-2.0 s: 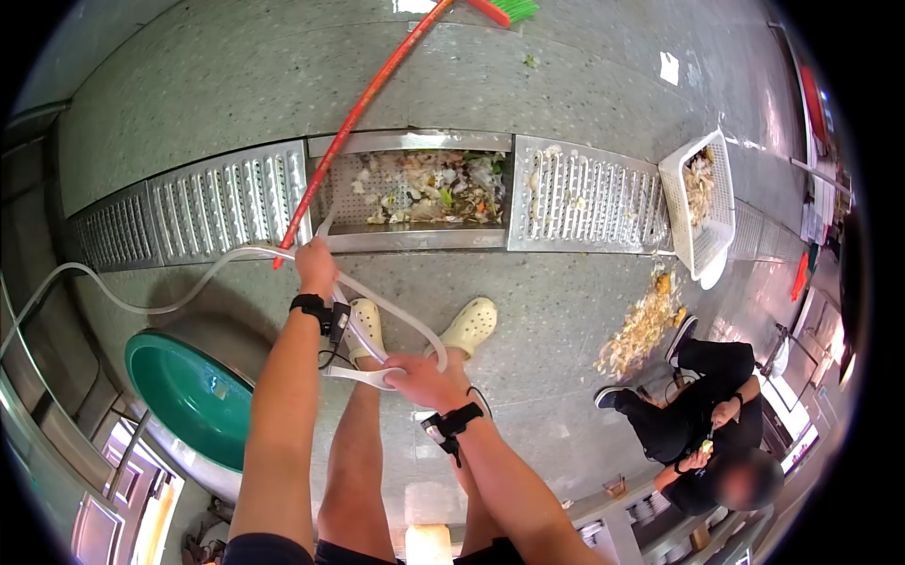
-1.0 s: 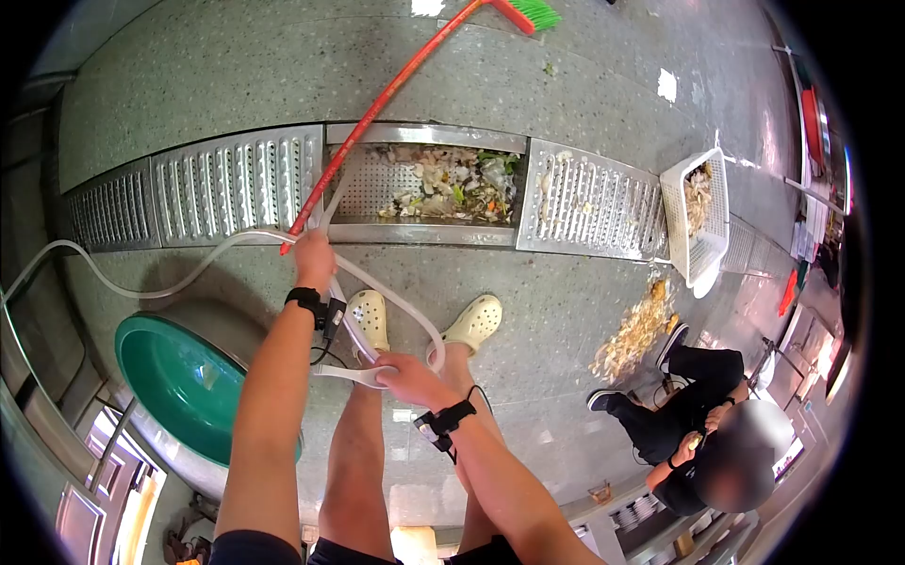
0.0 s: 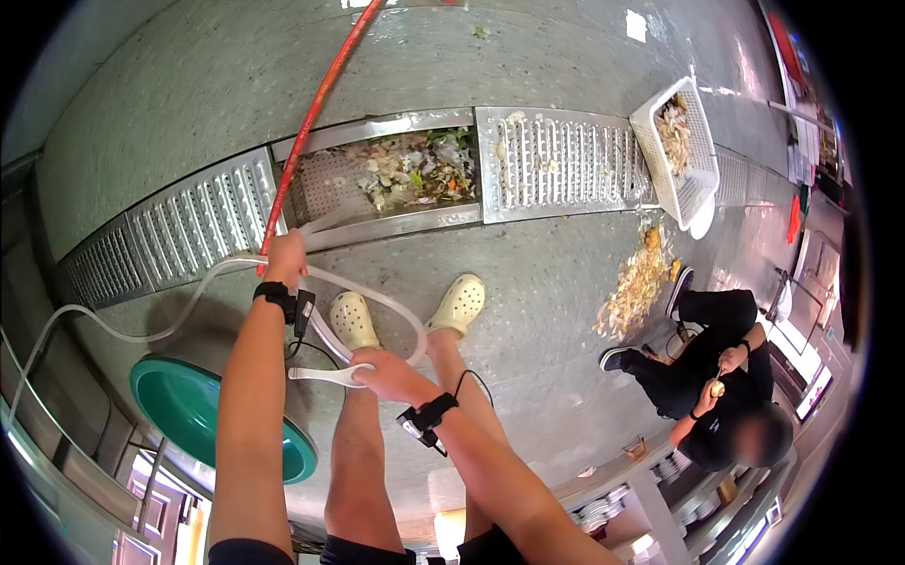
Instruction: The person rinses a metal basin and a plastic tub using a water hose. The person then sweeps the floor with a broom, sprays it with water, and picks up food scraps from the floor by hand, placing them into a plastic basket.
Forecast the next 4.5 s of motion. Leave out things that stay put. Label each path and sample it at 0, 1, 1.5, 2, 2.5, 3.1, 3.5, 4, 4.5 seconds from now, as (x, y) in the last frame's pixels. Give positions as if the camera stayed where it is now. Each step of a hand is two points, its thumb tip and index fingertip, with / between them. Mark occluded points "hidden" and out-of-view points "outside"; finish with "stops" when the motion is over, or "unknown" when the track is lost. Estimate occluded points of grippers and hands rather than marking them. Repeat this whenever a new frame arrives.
translucent water hose: (229, 260) (238, 261) (214, 268) (214, 265) (244, 258) (266, 256) (262, 258) (253, 259) (225, 264)
white plastic spoon: (334, 376) (362, 383) (354, 375) (380, 362) (394, 338) (380, 295) (390, 324) (354, 327) (319, 328)
left hand: (291, 233)/(301, 250) (304, 251)/(309, 263) (273, 256)/(286, 267) (291, 269)/(303, 278) (300, 243)/(311, 253) (293, 226)/(303, 232) (313, 239)/(323, 250) (284, 233)/(292, 242) (273, 229)/(278, 238)
right hand: (359, 375)/(354, 373) (386, 383)/(381, 380) (375, 372)/(372, 375) (403, 362)/(397, 357) (417, 338)/(407, 333) (400, 297)/(398, 293) (414, 324)/(411, 320) (376, 324)/(372, 322) (340, 324)/(339, 324)

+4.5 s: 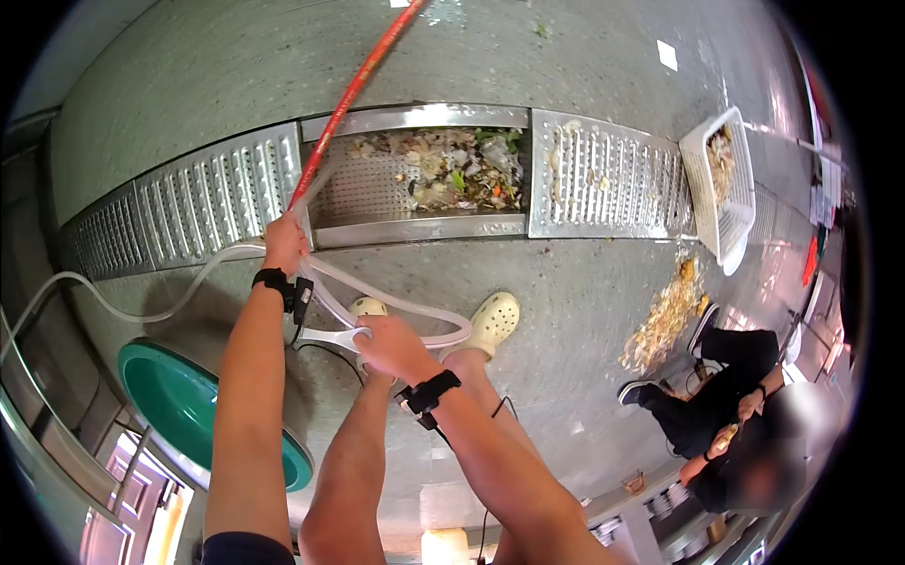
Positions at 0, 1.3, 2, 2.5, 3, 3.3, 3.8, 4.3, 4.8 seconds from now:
translucent water hose: (232, 249) (229, 242) (243, 233) (256, 228) (240, 232) (242, 236) (257, 239) (267, 247) (261, 248)
white plastic spoon: (337, 338) (332, 326) (345, 308) (368, 297) (331, 342) (352, 326) (370, 335) (378, 355) (368, 386)
left hand: (293, 215)/(297, 226) (318, 191)/(322, 205) (344, 179)/(345, 191) (386, 172)/(384, 184) (301, 205)/(301, 218) (327, 187)/(332, 202) (348, 190)/(350, 206) (364, 210)/(366, 225) (353, 229)/(355, 246)
right hand: (362, 335)/(360, 335) (360, 324)/(356, 320) (373, 305)/(369, 305) (392, 296)/(388, 295) (360, 337)/(358, 337) (385, 322)/(379, 320) (402, 336)/(395, 333) (410, 355)/(404, 348) (403, 386)/(396, 382)

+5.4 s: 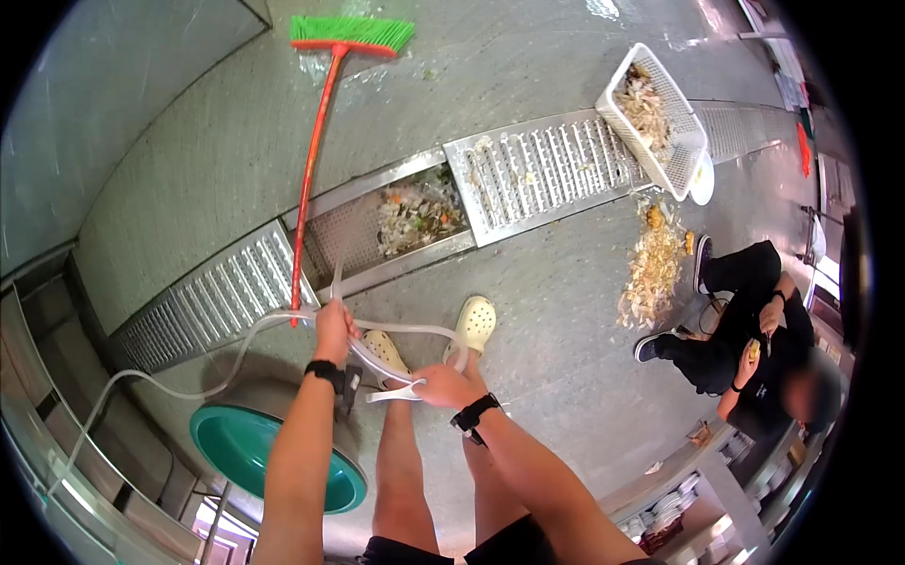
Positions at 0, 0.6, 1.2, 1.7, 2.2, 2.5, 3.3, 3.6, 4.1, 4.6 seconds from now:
translucent water hose: (274, 316) (303, 317) (360, 309) (411, 340) (410, 385) (399, 384) (413, 390) (430, 424) (540, 395) (495, 409)
white plastic spoon: (396, 394) (515, 278) (552, 291) (504, 368) (488, 453) (456, 466) (510, 454) (497, 453) (478, 438) (443, 443)
left hand: (336, 298)/(346, 310) (408, 314)/(401, 316) (347, 530)/(346, 534) (481, 305)/(486, 318) (547, 334)/(543, 347) (537, 342)/(533, 354) (536, 324)/(529, 337) (525, 314)/(529, 327) (538, 243)/(537, 270) (492, 266)/(486, 295)
right hand: (419, 386)/(417, 383) (538, 284)/(531, 278) (566, 307)/(555, 307) (527, 381)/(520, 373) (512, 455)/(506, 446) (483, 466)/(475, 454) (529, 458)/(521, 448) (520, 454)/(509, 444) (504, 442)/(491, 426) (468, 451)/(458, 436)

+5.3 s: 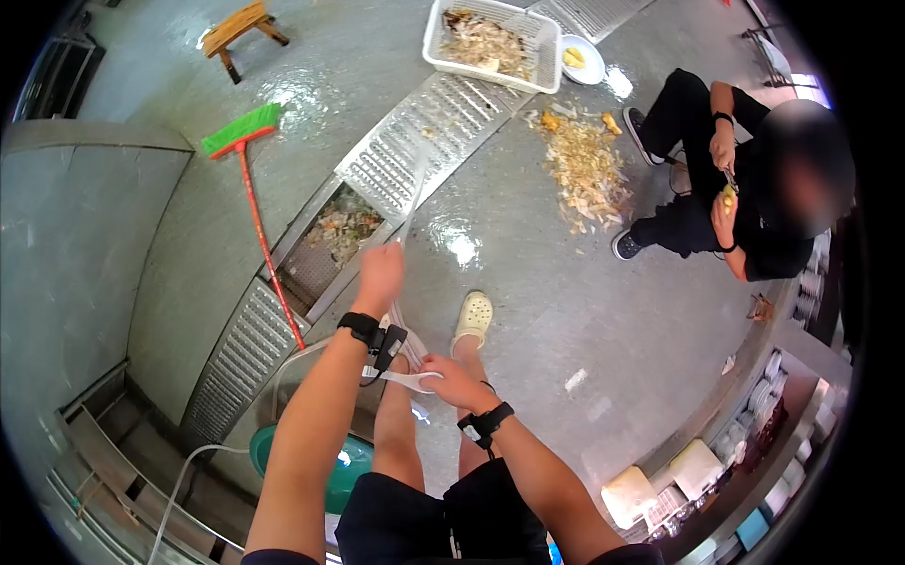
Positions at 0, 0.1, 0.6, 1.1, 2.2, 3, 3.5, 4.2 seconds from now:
translucent water hose: (297, 356) (312, 353) (301, 349) (331, 329) (376, 331) (437, 338) (456, 342) (442, 342)
white plastic spoon: (404, 379) (416, 385) (440, 360) (464, 305) (479, 347) (514, 356) (515, 364) (508, 371)
red broom with green bristles: (257, 223) (257, 223) (257, 223) (259, 233) (289, 262) (595, 192) (603, 191) (511, 253)
left hand: (397, 246)/(400, 264) (423, 255)/(423, 273) (390, 283)/(400, 294) (306, 331)/(298, 334) (281, 431)/(280, 429) (554, 251)/(549, 228) (558, 252)/(554, 231) (433, 363)/(433, 333)
right hand: (424, 381)/(421, 376) (436, 388)/(433, 382) (461, 357)/(456, 357) (477, 307)/(478, 307) (498, 351)/(495, 348) (534, 361)/(527, 360) (534, 368)/(527, 369) (527, 376)/(521, 377)

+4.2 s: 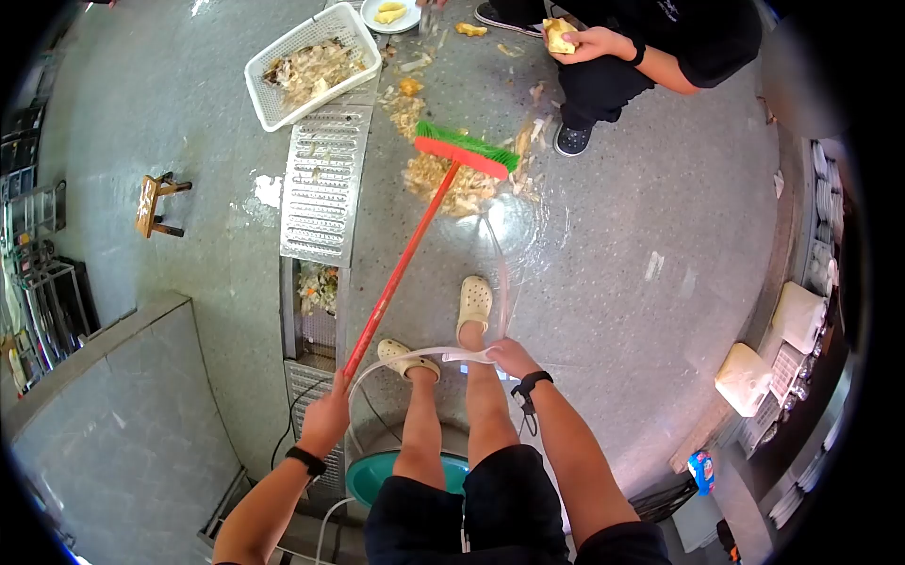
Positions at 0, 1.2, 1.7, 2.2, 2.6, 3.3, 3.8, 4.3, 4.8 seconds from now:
translucent water hose: (387, 362) (383, 359) (356, 368) (388, 353) (384, 350) (328, 375) (315, 389) stops
white plastic spoon: (471, 356) (466, 361) (457, 368) (454, 357) (453, 354) (453, 364) (450, 368) stops
red broom with green bristles: (410, 249) (415, 221) (373, 225) (369, 147) (351, 150) (372, 243) (303, 249) (334, 306) (338, 315)
left hand: (347, 396)/(338, 373) (355, 314)/(360, 288) (315, 344)/(315, 312) (363, 251)/(358, 229) (359, 253)/(351, 234) (377, 372)/(366, 347) (340, 352)/(327, 338) (363, 456)/(350, 434) (382, 428)/(373, 409)
right hand: (491, 352)/(491, 353) (487, 359)/(487, 358) (475, 363)/(477, 362) (472, 352)/(473, 350) (473, 349)/(474, 347) (471, 357)/(472, 356) (467, 361)/(469, 361) (467, 360)/(468, 357) (466, 366)/(468, 365)

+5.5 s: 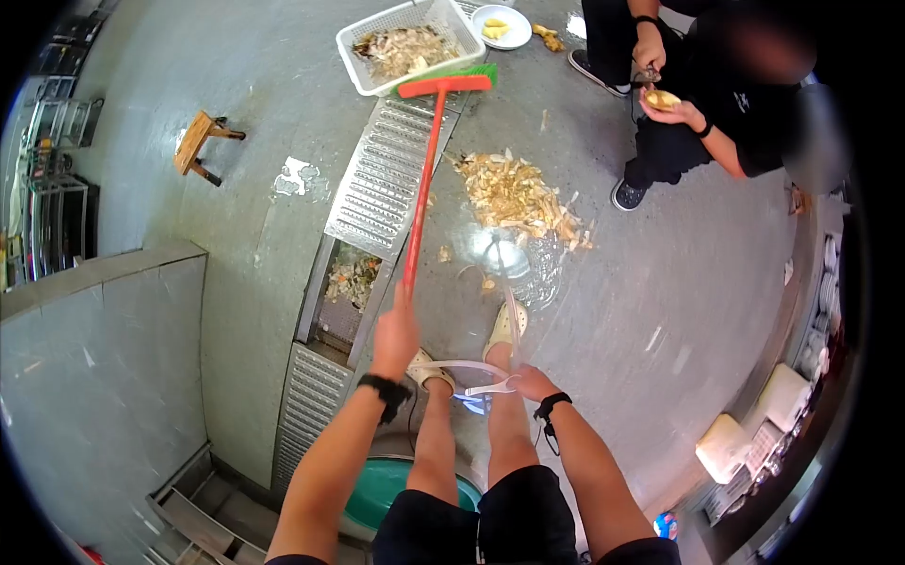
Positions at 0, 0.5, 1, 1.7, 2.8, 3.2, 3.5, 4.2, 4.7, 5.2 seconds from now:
translucent water hose: (438, 363) (390, 374) (407, 376) (440, 379) (403, 361) stops
white plastic spoon: (491, 388) (482, 394) (480, 389) (534, 411) (569, 389) (578, 402) (557, 409) (555, 401) (513, 361) (475, 250)
red broom with green bristles: (424, 186) (477, 283) (389, 268) (543, 359) (609, 390) (481, 421) (468, 372) (375, 346) (344, 266) (262, 233)
left hand: (412, 307)/(399, 287) (433, 420)/(425, 399) (383, 382)/(375, 363) (541, 485)/(530, 465) (580, 493)/(579, 484) (431, 560)/(415, 534) (415, 502)/(406, 478) (310, 447)/(312, 420) (233, 371)/(240, 345) (179, 362)/(180, 372)
right hand: (510, 385)/(509, 383) (504, 385)/(504, 387) (501, 389)/(501, 388) (556, 411)/(552, 411) (585, 397)/(579, 397) (595, 408)/(591, 412) (578, 410)/(575, 413) (570, 404)/(572, 405) (531, 361)/(533, 360) (496, 254)/(492, 255)

